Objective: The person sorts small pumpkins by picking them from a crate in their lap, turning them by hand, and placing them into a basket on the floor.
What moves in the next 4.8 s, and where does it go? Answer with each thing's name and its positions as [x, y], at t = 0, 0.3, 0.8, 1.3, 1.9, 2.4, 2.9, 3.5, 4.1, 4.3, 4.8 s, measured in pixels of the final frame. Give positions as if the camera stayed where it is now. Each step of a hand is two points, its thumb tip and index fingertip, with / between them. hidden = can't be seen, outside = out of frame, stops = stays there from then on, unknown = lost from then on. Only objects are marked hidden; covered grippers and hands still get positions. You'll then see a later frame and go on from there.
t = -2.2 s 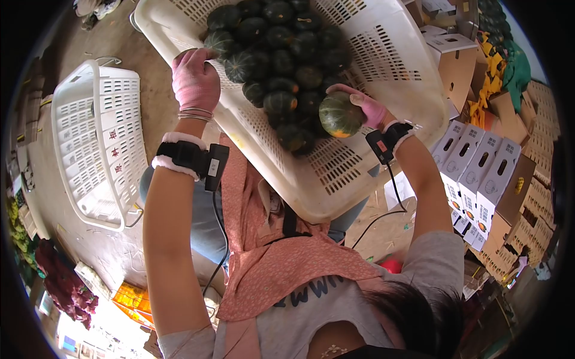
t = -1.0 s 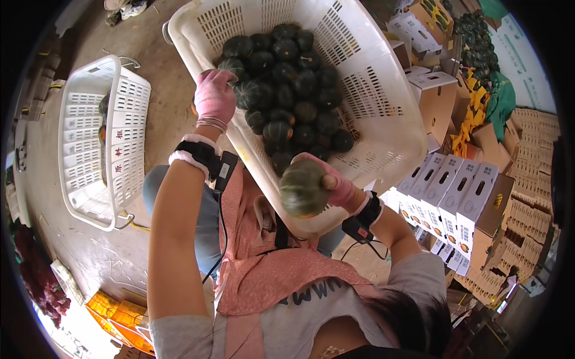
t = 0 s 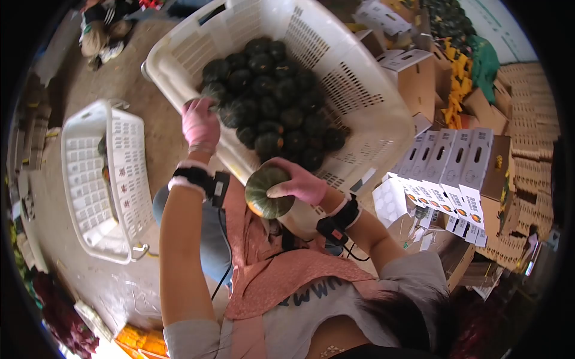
large white plastic crate of pumpkins: [283, 103] [277, 106] [273, 122] [273, 122] [273, 122] [279, 116] [277, 115] [268, 101] [264, 105] [269, 104] [265, 99]
green pumpkin with orange patch: [269, 191] [287, 171] [240, 125] [172, 139] [78, 196] hidden hidden hidden hidden hidden hidden
dark green striped pumpkin: hidden hidden hidden hidden hidden [270, 144] [315, 126] [281, 151] hidden hidden hidden
left hand: [208, 110]/[214, 102] [210, 109]/[213, 103] [241, 120]/[238, 107] [142, 132]/[169, 119] [86, 148]/[99, 136] [197, 103]/[179, 102] stops
right hand: [271, 193]/[262, 172] [301, 156]/[280, 150] [265, 124]/[249, 108] [182, 170]/[175, 130] [302, 114]/[305, 103] [273, 154]/[270, 133] [331, 104]/[309, 112] [286, 163]/[273, 140] [376, 82]/[374, 63] [300, 168]/[297, 145] [280, 181]/[283, 166]

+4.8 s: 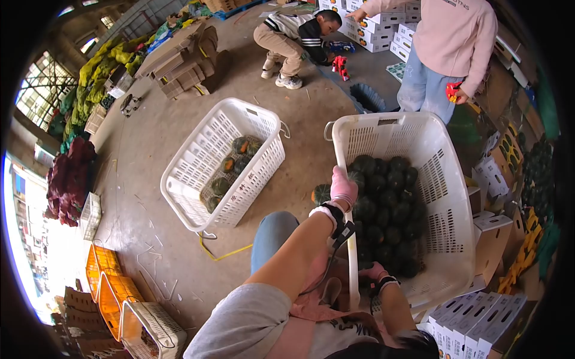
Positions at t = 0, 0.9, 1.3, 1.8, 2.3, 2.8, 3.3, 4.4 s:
large white plastic crate of pumpkins: [402, 208] [401, 210] [402, 211] [404, 210] [409, 217] [412, 222] [408, 225] [398, 222]
dark green pumpkin with yellow patch: [367, 274] [366, 278] [385, 230] [401, 214] [403, 213] [408, 224] [422, 239] hidden
right hand: [356, 273]/[364, 265] [360, 268]/[371, 260] [391, 232]/[393, 216] [428, 216]/[405, 197] [438, 226]/[417, 199] [441, 251]/[422, 215] [436, 247]/[426, 228] [357, 283]/[365, 272]

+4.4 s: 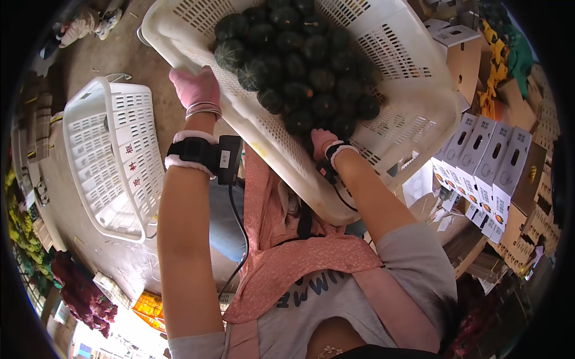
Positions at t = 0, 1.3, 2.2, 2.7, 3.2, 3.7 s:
large white plastic crate of pumpkins: [307, 85] [308, 85] [307, 87] [304, 79] [305, 71] [302, 69]
small dark green pumpkin: [342, 127] [342, 127] [320, 137] hidden hidden hidden
right hand: [316, 156]/[318, 137] [489, 59]/[486, 44] [324, 146]/[325, 126] [471, 28]/[455, 10] [292, 100]/[291, 97] [254, 58]/[261, 48]

